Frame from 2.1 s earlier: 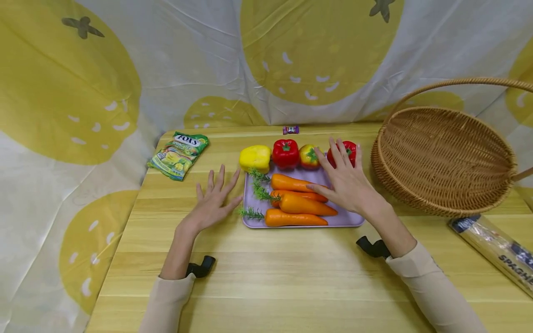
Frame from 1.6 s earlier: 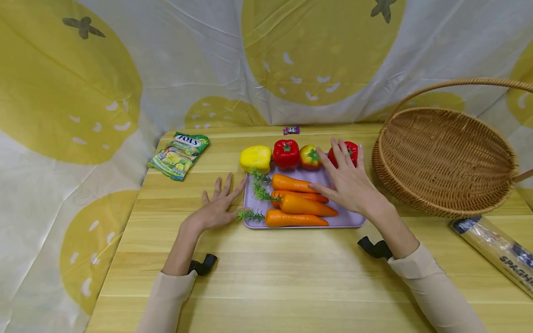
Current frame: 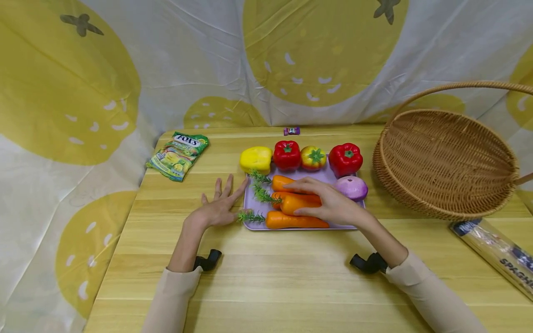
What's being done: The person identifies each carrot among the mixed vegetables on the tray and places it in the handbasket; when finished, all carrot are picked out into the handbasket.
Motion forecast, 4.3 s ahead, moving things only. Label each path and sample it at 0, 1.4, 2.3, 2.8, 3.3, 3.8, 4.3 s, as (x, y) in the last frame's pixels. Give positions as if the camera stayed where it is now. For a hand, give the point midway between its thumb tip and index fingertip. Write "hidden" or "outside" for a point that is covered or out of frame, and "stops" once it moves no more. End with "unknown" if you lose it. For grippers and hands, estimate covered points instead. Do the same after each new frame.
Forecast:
orange carrot with green top: (302, 205) (301, 206) (310, 203) (323, 198) (370, 173) (435, 145) (445, 149)
right hand: (283, 201) (286, 206) (292, 198) (304, 189) (355, 157) (422, 127) (421, 133)

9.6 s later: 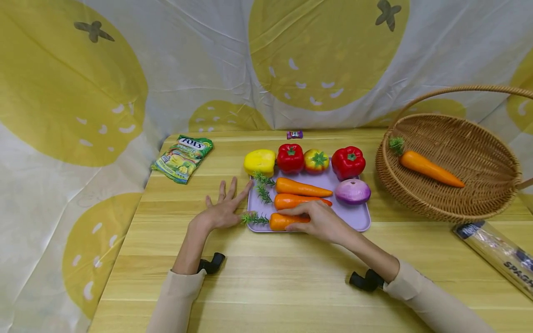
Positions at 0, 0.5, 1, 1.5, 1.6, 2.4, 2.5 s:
orange carrot with green top: (291, 221) (292, 220) (292, 220) (296, 219) (299, 217) (429, 140) (448, 138)
right hand: (278, 222) (278, 221) (279, 222) (283, 220) (286, 218) (413, 130) (427, 125)

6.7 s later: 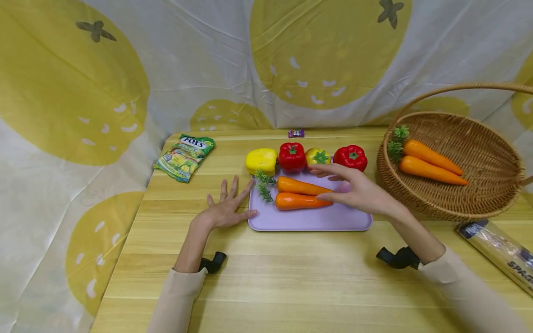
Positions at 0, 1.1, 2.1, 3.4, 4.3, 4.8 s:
orange carrot with green top: (301, 201) (298, 205) (296, 210) (318, 200) (432, 150) (452, 152)

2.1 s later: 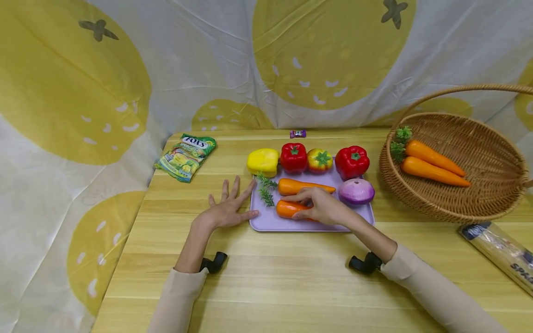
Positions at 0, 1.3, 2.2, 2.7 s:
orange carrot with green top: (297, 210) (320, 201) (435, 151) (455, 153)
right hand: (281, 210) (304, 198) (418, 144) (434, 145)

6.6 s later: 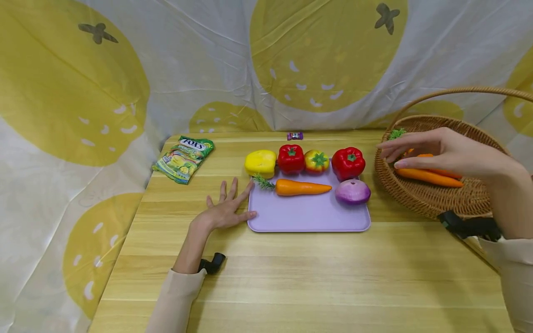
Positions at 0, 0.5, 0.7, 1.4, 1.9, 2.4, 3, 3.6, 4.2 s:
orange carrot with green top: (301, 188) (301, 188) (301, 188) (296, 188) (295, 193) (298, 198) (313, 217) (378, 193) (433, 171)
right hand: (385, 157) (304, 180) (290, 187) (280, 188) (281, 191) (283, 196) (296, 215) (360, 189) (415, 162)

